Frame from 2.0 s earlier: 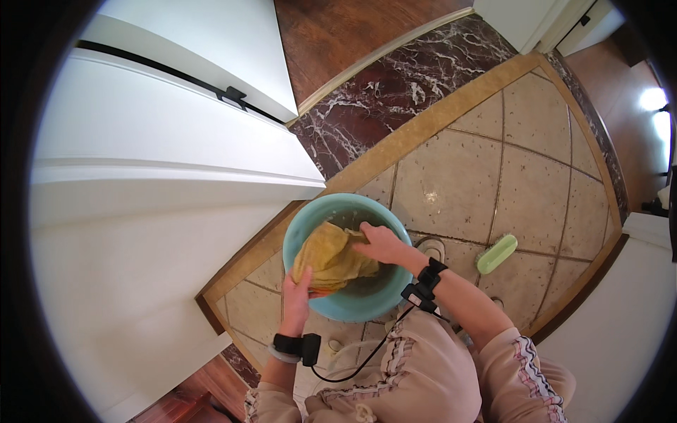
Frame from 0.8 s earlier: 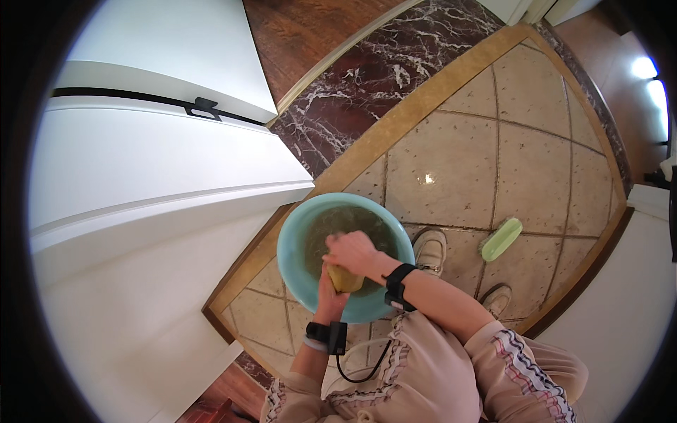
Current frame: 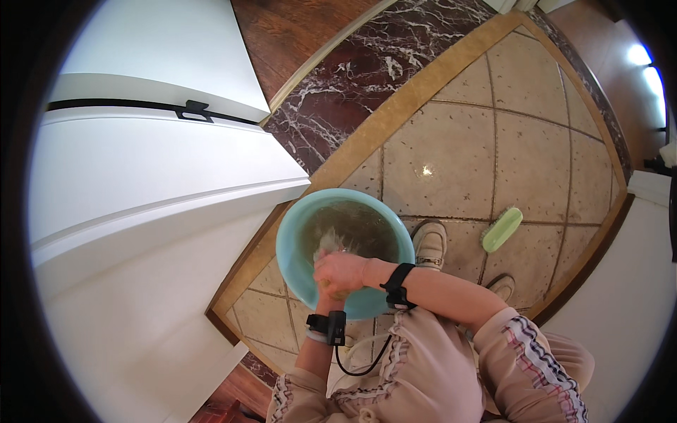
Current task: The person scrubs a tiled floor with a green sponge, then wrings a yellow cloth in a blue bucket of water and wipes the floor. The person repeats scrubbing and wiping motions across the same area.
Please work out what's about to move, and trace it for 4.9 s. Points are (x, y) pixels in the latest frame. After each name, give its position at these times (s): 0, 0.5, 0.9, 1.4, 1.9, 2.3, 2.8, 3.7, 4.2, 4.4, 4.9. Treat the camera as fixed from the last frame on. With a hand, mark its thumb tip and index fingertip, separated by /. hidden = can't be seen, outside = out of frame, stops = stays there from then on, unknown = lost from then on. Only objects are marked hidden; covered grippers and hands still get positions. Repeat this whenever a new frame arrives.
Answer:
yellow and orange cloth: (331, 252) (345, 259) (330, 255) (343, 256) (336, 277) (341, 267) (339, 279) (322, 262) (299, 260) (308, 266) (332, 280)
left hand: (320, 260)/(336, 253) (329, 270)/(334, 266) (310, 257)/(334, 249) (326, 275)/(326, 271) (312, 255)/(336, 249) (315, 266)/(340, 251) (330, 276)/(353, 260) (306, 262)/(320, 247) (308, 254)/(285, 244) (323, 259)/(288, 241) (346, 276)/(347, 273)
right hand: (329, 290)/(326, 284) (356, 249)/(351, 234) (323, 292)/(327, 286) (361, 242)/(355, 225) (360, 308)/(346, 304) (331, 250)/(323, 232) (320, 266)/(316, 253) (308, 250)/(311, 239) (302, 229)/(299, 234) (310, 254)/(308, 243) (314, 258)/(319, 261)

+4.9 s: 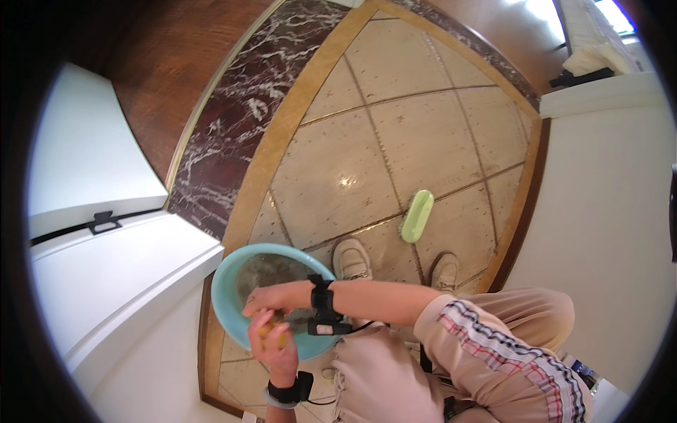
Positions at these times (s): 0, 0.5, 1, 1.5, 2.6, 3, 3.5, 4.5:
yellow and orange cloth: (274, 331) (296, 319) (331, 300) (386, 267) (519, 181) (487, 192) (494, 166) (496, 186)
left hand: (283, 324)/(281, 321) (324, 335)/(322, 325) (319, 327)/(320, 316) (342, 267)/(330, 239) (384, 192)/(396, 171) (360, 219)/(376, 186) (357, 221)/(380, 186) (354, 218)/(383, 186)
right hand: (251, 317)/(258, 318) (272, 330)/(278, 327) (267, 321)/(271, 317) (380, 241)/(354, 224) (496, 176)/(501, 165) (461, 210)/(454, 190) (467, 180)/(472, 163) (471, 194)/(478, 184)

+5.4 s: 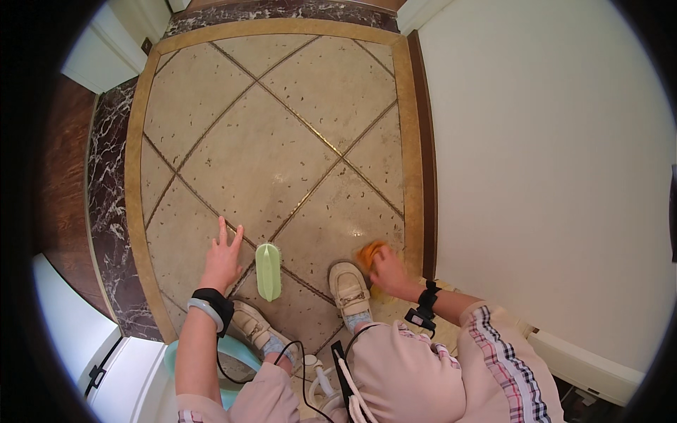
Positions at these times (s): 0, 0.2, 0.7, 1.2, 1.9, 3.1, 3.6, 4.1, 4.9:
yellow and orange cloth: (372, 260) (352, 293) stops
light green scrub brush: (269, 272) (269, 272) (247, 258) (167, 349) (219, 371) (355, 173) (326, 182) (315, 192) (332, 169)
left hand: (236, 269)/(240, 226) (231, 272)/(236, 231) (246, 256)/(229, 225) (177, 339)/(161, 339) (220, 367)/(218, 366) (249, 286)/(254, 253) (254, 287)/(260, 253) (254, 291)/(271, 254) (255, 290)/(272, 255)
right hand: (375, 272)/(374, 257) (317, 269)/(306, 254) (261, 272)/(264, 247) (245, 316)/(211, 291) (260, 302)/(253, 300) (352, 191)/(363, 157) (336, 199)/(340, 166) (326, 209)/(331, 180) (333, 189)/(345, 160)

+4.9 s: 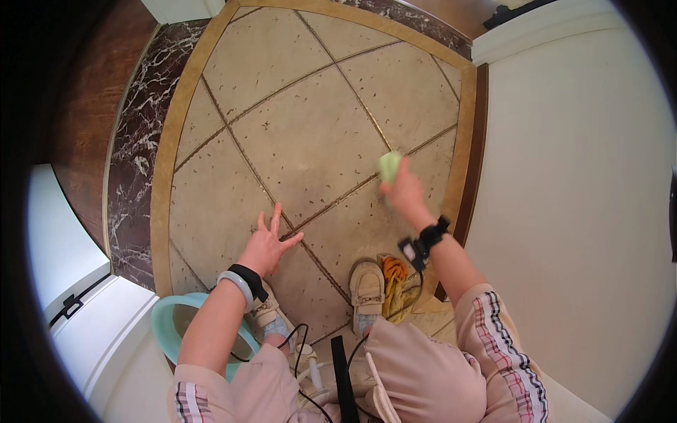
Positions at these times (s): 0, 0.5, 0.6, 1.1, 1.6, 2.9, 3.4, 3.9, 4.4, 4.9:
light green scrub brush: (389, 169) (342, 209) (345, 202) (353, 195) (306, 235) (355, 198) (337, 219) (384, 175) (397, 166) (411, 161)
left hand: (272, 266)/(300, 236) (261, 260)/(296, 235) (264, 258)/(299, 235) (266, 260)/(298, 234) (271, 253)/(303, 240) (272, 252)/(302, 242) (270, 252)/(303, 241) (270, 253)/(295, 224) (273, 259)/(296, 226) (270, 262)/(294, 226)
right hand: (379, 189)/(397, 165) (342, 229)/(353, 196) (343, 225)/(357, 195) (340, 213)/(362, 192) (310, 253)/(317, 220) (349, 218)/(368, 188) (344, 237)/(349, 202) (378, 196)/(393, 168) (392, 186)/(406, 161) (405, 178)/(420, 154)

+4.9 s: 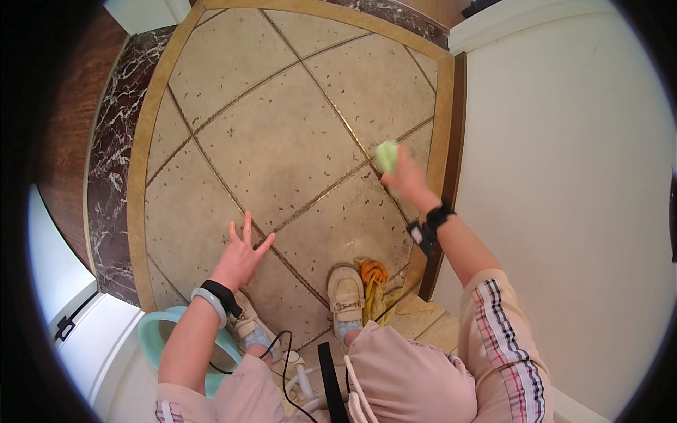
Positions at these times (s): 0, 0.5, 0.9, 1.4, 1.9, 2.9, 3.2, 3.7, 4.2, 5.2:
light green scrub brush: (387, 159) (391, 151) (368, 170) (435, 171) (377, 167) (364, 187) (390, 223) (379, 213) (374, 209) (404, 246)
right hand: (381, 177)/(396, 151) (385, 168)/(402, 147) (372, 188)/(384, 160) (424, 165)/(443, 155) (368, 171)/(388, 152) (360, 190)/(385, 181) (383, 219)/(406, 212) (372, 210)/(395, 203) (366, 204)/(393, 197) (398, 239)/(420, 234)

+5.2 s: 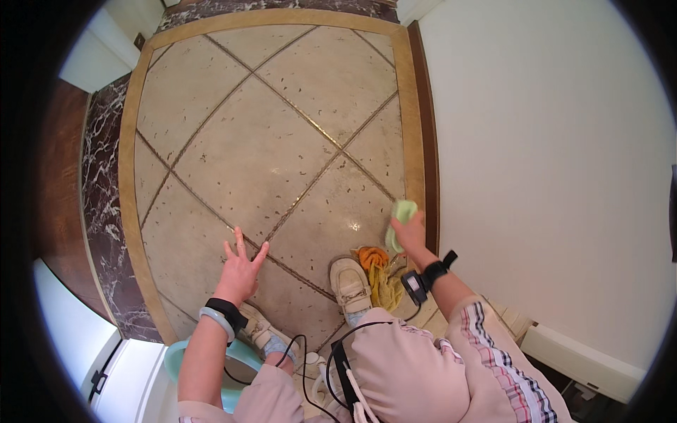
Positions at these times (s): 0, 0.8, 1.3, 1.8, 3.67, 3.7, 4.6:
yellow and orange cloth: (381, 276) (381, 276) (381, 276) (381, 276) (381, 276) (381, 276) (391, 216)
light green scrub brush: (400, 225) (381, 206) (400, 224) (400, 228) (270, 245) stops
right hand: (390, 219)/(412, 210) (371, 203)/(392, 189) (385, 213)/(406, 202) (387, 217)/(409, 209) (355, 276)/(352, 250) (367, 285)/(361, 261) (395, 214)/(404, 182)

